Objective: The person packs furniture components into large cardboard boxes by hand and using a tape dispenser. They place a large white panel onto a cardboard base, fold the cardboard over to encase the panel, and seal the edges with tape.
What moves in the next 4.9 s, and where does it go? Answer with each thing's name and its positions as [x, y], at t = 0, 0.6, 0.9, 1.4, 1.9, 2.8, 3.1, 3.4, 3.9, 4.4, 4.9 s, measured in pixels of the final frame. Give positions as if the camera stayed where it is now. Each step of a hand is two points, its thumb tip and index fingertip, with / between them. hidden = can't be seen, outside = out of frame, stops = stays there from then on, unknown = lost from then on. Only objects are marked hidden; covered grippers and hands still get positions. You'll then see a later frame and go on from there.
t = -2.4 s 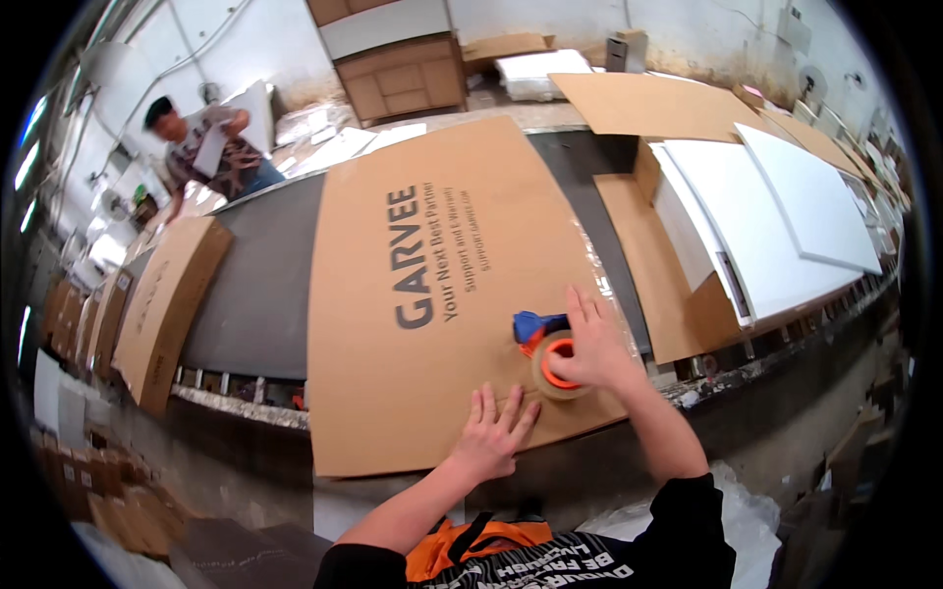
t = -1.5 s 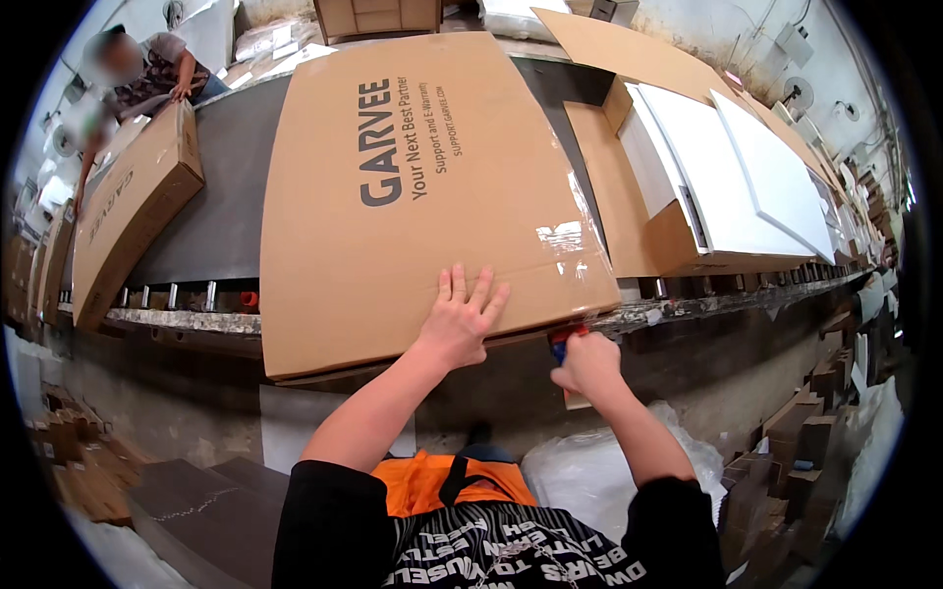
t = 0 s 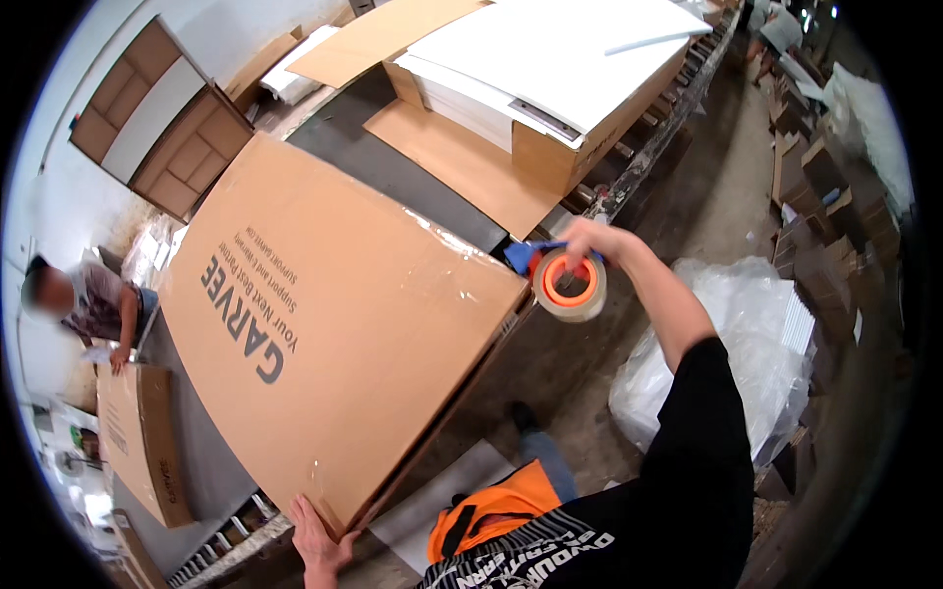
blue and orange tape dispenser: [560, 278] [454, 457] [383, 537] [316, 521] [311, 516] [524, 363] [457, 365] [415, 455] [641, 334] [718, 285] [727, 203]
large GARVEE cardboard box: [332, 324] [317, 322] [289, 456] [267, 529] [289, 559] [490, 251] [510, 178] [470, 188] [478, 63] stops
white foam sheet: [604, 24] [604, 24] [604, 24] [604, 24] [604, 24] [604, 24] [604, 24] [604, 24] [604, 24] [604, 24] [614, 2]
left hand: [355, 540]/[300, 504] [488, 360]/[483, 345] [386, 481]/[386, 467] [335, 534]/[360, 526] [333, 546]/[359, 538] [474, 307]/[448, 302] [452, 294]/[438, 266] [449, 317]/[451, 329] [426, 167]/[418, 175] [533, 77]/[486, 74] [495, 46]/[485, 50]
right hand: [577, 275]/[563, 266] [460, 472]/[467, 431] [376, 565]/[383, 532] [316, 549]/[313, 526] [311, 543]/[315, 521] [559, 353]/[545, 317] [505, 325]/[470, 318] [489, 428]/[478, 418] [664, 327]/[664, 301] [729, 273]/[736, 269] [732, 196]/[735, 194]

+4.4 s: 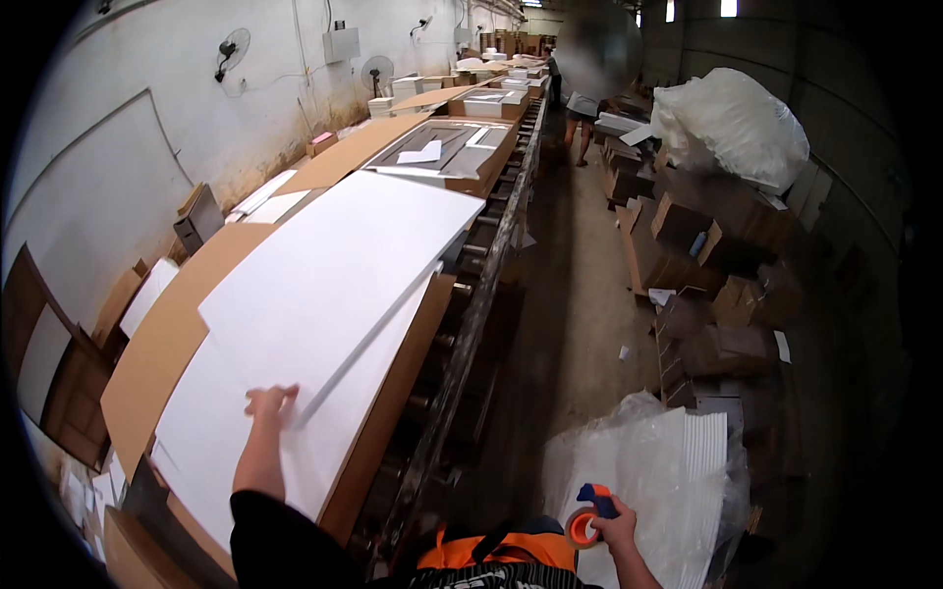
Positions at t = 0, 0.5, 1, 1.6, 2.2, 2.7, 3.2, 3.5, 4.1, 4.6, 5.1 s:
blue and orange tape dispenser: [589, 515] [586, 396] [594, 333] [593, 284] [436, 266] [385, 305] stops
white foam sheet: [339, 280] [313, 281] [333, 150] [446, 137] [392, 166] stops
white foam sheet: [228, 427] [228, 427] [228, 427] [228, 427] [228, 427] [228, 427] [228, 427] [228, 427] [210, 498] [215, 509] [213, 506]
left hand: [288, 394]/[246, 402] [208, 433]/[209, 424] [284, 277]/[281, 275] [425, 173]/[395, 181] [468, 231]/[442, 215] [445, 394]/[393, 415] [424, 407]/[376, 418] [353, 476]/[296, 483] [248, 588]/[221, 587] outside outside
right hand: [591, 521]/[607, 497] [587, 394]/[594, 378] [595, 326]/[599, 314] [593, 277]/[590, 269] [449, 253]/[431, 248] [416, 145]/[399, 112] [359, 199]/[346, 179] [310, 254]/[291, 228] [317, 372]/[315, 363] [338, 376]/[334, 360] [339, 408]/[343, 375]

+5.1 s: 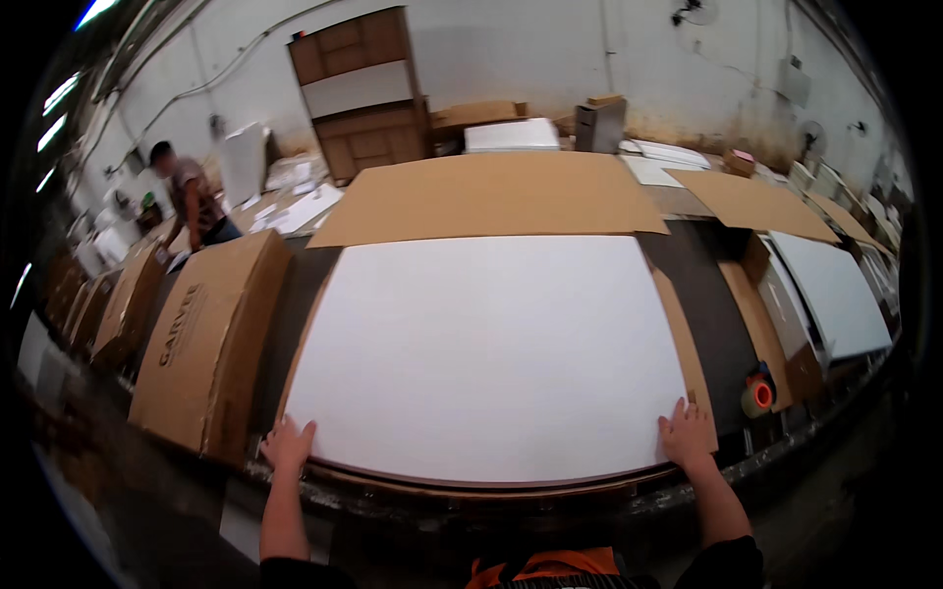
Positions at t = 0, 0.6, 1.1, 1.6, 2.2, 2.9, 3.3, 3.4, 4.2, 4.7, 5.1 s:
blue and orange tape dispenser: [757, 392] [757, 392] [757, 392] [757, 392] [757, 392] [757, 392] [757, 392] [757, 392] [757, 392] [757, 392] [713, 423]
large GARVEE cardboard box: [486, 346] [486, 346] [486, 346] [460, 337] [444, 294] [454, 353] [442, 356] [467, 363] [482, 371] [485, 367] [485, 362]
white foam sheet: [486, 361] [499, 354] [536, 333] [531, 333] [492, 358] [336, 466] [336, 466] [336, 466] hidden hidden hidden
left hand: [314, 430]/[287, 421] [350, 438]/[316, 412] [494, 489]/[469, 452] [494, 478]/[464, 443] [502, 456]/[475, 424] [322, 422]/[296, 407] [291, 430]/[260, 417] [314, 454]/[256, 425] [467, 497]/[500, 450] [496, 505]/[519, 453] [497, 510]/[523, 459]
right hand: [658, 421]/[682, 402] [613, 469]/[627, 420] [598, 477]/[603, 435] [657, 227]/[649, 235] [656, 310]/[655, 305] [616, 475]/[624, 421] [570, 497]/[583, 445] [550, 505]/[566, 448] [565, 484]/[581, 458] [580, 493]/[598, 439] [727, 430]/[736, 420]

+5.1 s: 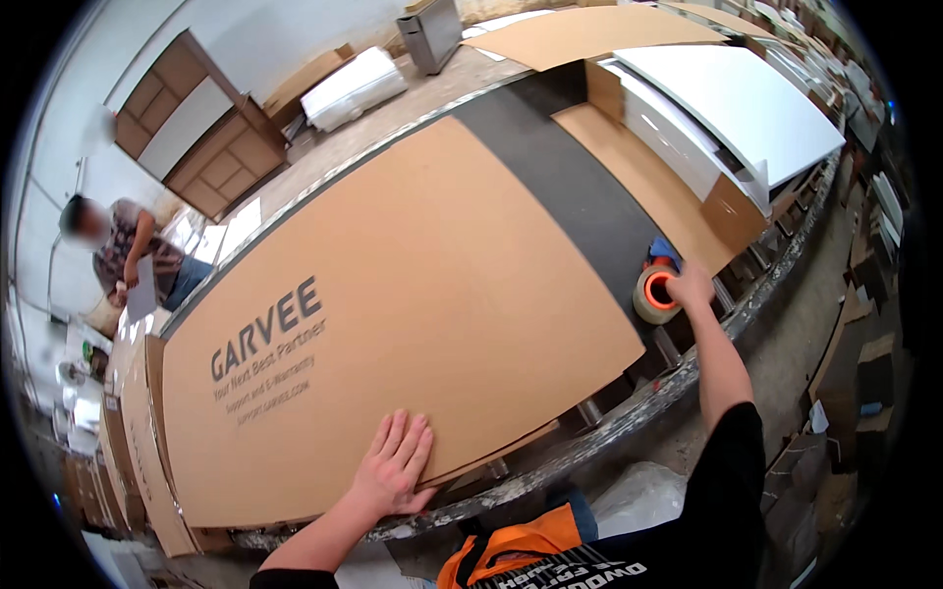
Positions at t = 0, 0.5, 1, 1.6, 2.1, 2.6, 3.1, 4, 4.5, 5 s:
blue and orange tape dispenser: [659, 284] [465, 369] [505, 488] [285, 462] [374, 533] [332, 452] [306, 473] stops
large GARVEE cardboard box: [383, 324] [329, 382] [328, 393] [290, 404] [283, 422] [322, 371] [260, 428] [238, 427] [223, 416] [213, 432]
left hand: [432, 490]/[426, 432] [455, 462]/[435, 404] [450, 466]/[428, 409] [324, 503]/[303, 464] [321, 503]/[303, 469] [200, 506]/[212, 502] [184, 505]/[190, 497] [245, 523]/[232, 500] [258, 530]/[248, 517] [266, 560]/[262, 549]
right hand: [680, 287]/[687, 272] [477, 394]/[481, 344] [499, 485]/[513, 470] [301, 484]/[299, 448] [368, 526]/[378, 511] [345, 463]/[346, 433] [291, 532]/[283, 518] [268, 519]/[255, 499] [204, 341]/[211, 318] [189, 323]/[205, 312]

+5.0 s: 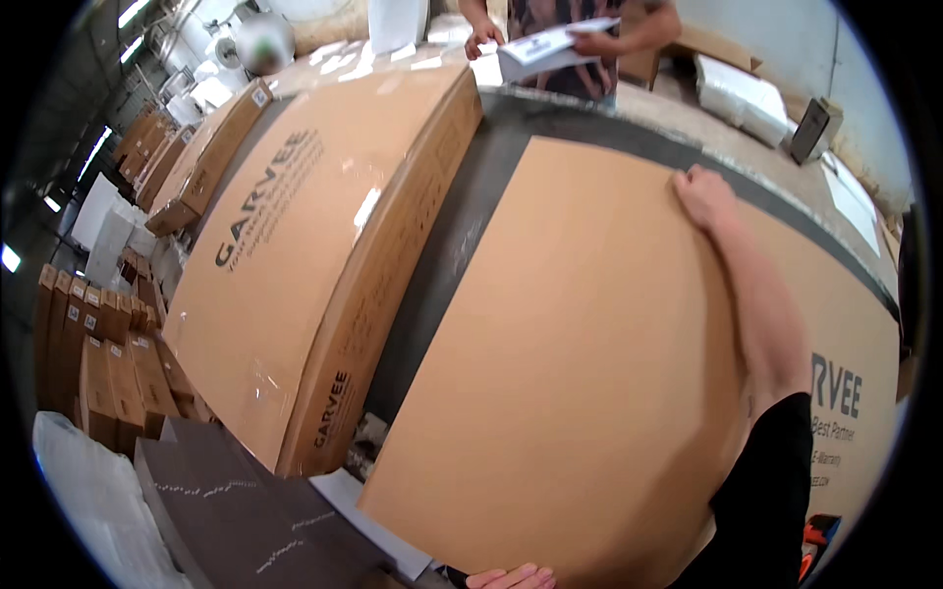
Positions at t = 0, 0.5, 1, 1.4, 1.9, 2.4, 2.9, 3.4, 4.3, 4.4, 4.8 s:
blue and orange tape dispenser: [815, 542] [815, 542] [780, 532] [726, 549] [527, 581] [559, 582] outside [680, 570] [778, 553] [783, 549] [749, 545]
large GARVEE cardboard box: [648, 375] [717, 438] [741, 469] [717, 466] [683, 459] [701, 462] [728, 465] [728, 465] [780, 461] [798, 483] [803, 464]
left hand: outside [524, 561]/[517, 531] [506, 536]/[572, 504] [518, 528]/[571, 481] [531, 530]/[582, 496] [585, 527]/[617, 457] [568, 588]/outside [407, 486]/[402, 482] [548, 537]/[535, 502] [675, 559]/[681, 524] [764, 563]/[794, 518]
right hand: [676, 178]/[688, 188] [566, 565]/[598, 501] [791, 529]/[812, 509] [732, 552]/[774, 496] outside/[537, 580] outside outside outside unknown

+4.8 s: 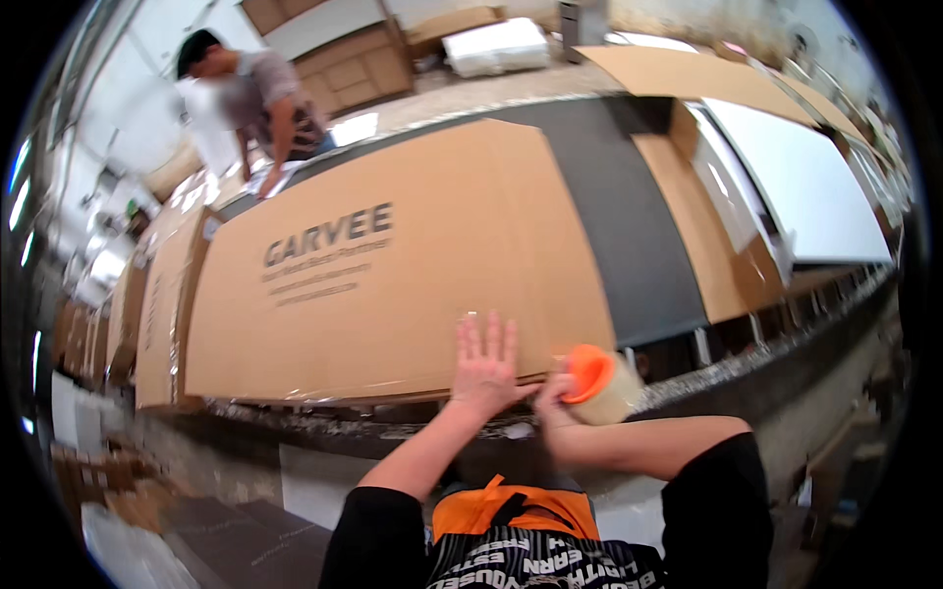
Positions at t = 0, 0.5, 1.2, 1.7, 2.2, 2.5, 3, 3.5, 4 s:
blue and orange tape dispenser: [594, 383] [633, 384] [501, 371] [377, 310] stops
large GARVEE cardboard box: [398, 272] [306, 312] [291, 276] [347, 277] [371, 276] [373, 293] [371, 368] [328, 415] [298, 366]
left hand: [540, 385]/[506, 323] [305, 402]/[276, 364] [242, 359]/[231, 310] [353, 335]/[333, 314] [337, 333]/[316, 316] [317, 347]/[305, 334] [304, 444]/[286, 432] [292, 553]/[283, 547] [254, 505]/[243, 497]
right hand: [600, 388]/[593, 373] [590, 432]/[568, 375] [396, 381]/[408, 327] [471, 205]/[486, 182] [487, 147]/[503, 140] [507, 166]/[524, 163] [564, 293]/[582, 287] [579, 479]/[599, 463] [522, 471]/[553, 451]

